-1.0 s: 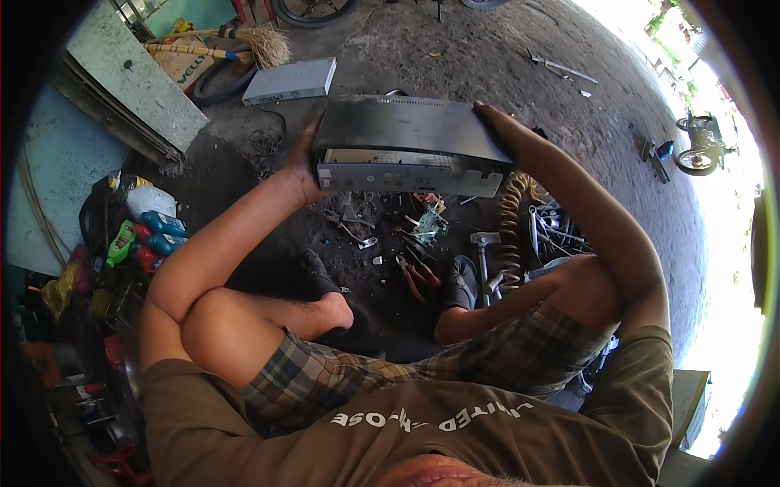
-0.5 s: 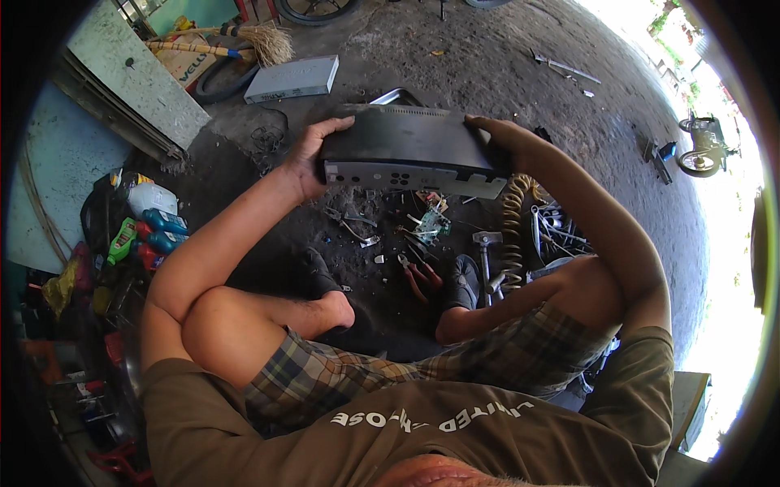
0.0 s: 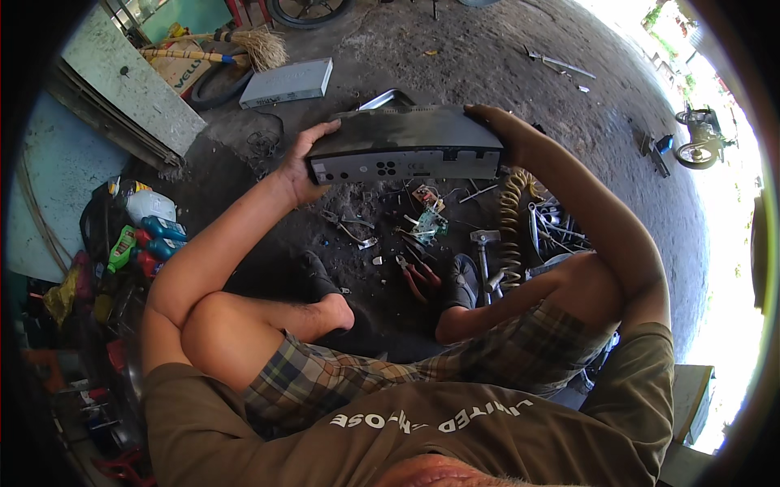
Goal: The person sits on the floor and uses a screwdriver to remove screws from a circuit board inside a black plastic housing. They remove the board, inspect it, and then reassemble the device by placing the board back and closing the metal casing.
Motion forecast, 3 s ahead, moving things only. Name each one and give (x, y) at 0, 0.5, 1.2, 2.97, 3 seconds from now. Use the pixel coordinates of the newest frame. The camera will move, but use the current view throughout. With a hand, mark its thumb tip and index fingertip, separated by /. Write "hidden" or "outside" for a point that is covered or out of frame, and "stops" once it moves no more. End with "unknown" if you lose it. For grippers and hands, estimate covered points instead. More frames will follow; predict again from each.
black metal-cased electronic device: (405, 144) (404, 140) (402, 127) (386, 143) (388, 144)
left hand: (338, 119)/(359, 126) (343, 118)/(360, 124) (346, 150)/(336, 118) (371, 150)/(366, 136) (370, 148)/(368, 136)
right hand: (466, 109)/(454, 125) (457, 117)/(452, 133) (460, 144)/(468, 107) (412, 145)/(418, 120) (414, 141)/(417, 120)

